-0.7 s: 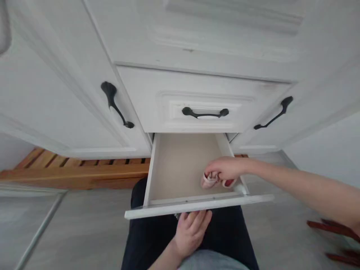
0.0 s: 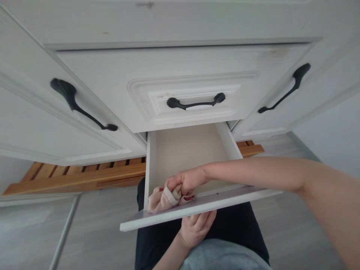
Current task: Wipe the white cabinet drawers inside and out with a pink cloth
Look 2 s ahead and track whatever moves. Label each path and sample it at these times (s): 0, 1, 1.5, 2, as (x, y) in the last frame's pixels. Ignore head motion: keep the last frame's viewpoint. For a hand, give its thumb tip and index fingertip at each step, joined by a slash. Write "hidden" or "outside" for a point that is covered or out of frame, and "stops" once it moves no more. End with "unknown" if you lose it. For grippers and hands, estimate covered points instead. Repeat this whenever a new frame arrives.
pink patterned cloth: hidden (218, 187) (246, 181) hidden

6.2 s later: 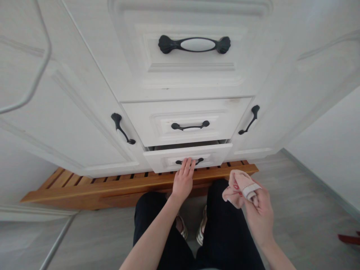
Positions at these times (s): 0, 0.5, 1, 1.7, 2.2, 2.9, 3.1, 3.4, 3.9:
pink patterned cloth: (239, 188) (226, 163) (179, 151) (167, 163) (173, 164) (194, 155) (213, 152) (213, 155) (211, 165)
left hand: (188, 176)/(195, 162) (186, 170)/(194, 156) (184, 188)/(184, 174) (189, 224)/(188, 219) (191, 225)/(189, 221) (190, 224)/(189, 219) (190, 224)/(189, 222) stops
right hand: (244, 195)/(247, 184) (225, 166)/(232, 155) (169, 165)/(168, 155) (160, 172)/(154, 170) (164, 174)/(160, 171) (196, 160)/(193, 160) (214, 159)/(212, 157) (203, 159)/(218, 150) (206, 170)/(208, 165)

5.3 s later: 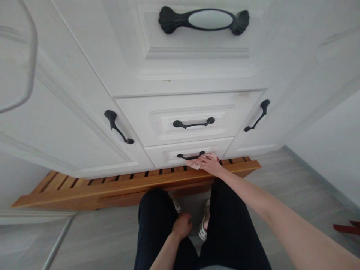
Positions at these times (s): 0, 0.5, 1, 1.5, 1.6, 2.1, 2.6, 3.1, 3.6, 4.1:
pink patterned cloth: (198, 163) (224, 152) (228, 156) (223, 207) (223, 212) (208, 217) (204, 220) (211, 223) (209, 217) (213, 218)
right hand: (202, 164)/(193, 163) (226, 158)/(218, 156) (227, 166)/(221, 158) (237, 195)/(218, 184) (230, 200)/(215, 188) (224, 202)/(217, 191) (225, 195)/(206, 208) (223, 206)/(213, 195) (222, 200)/(215, 184) (221, 189)/(214, 191)

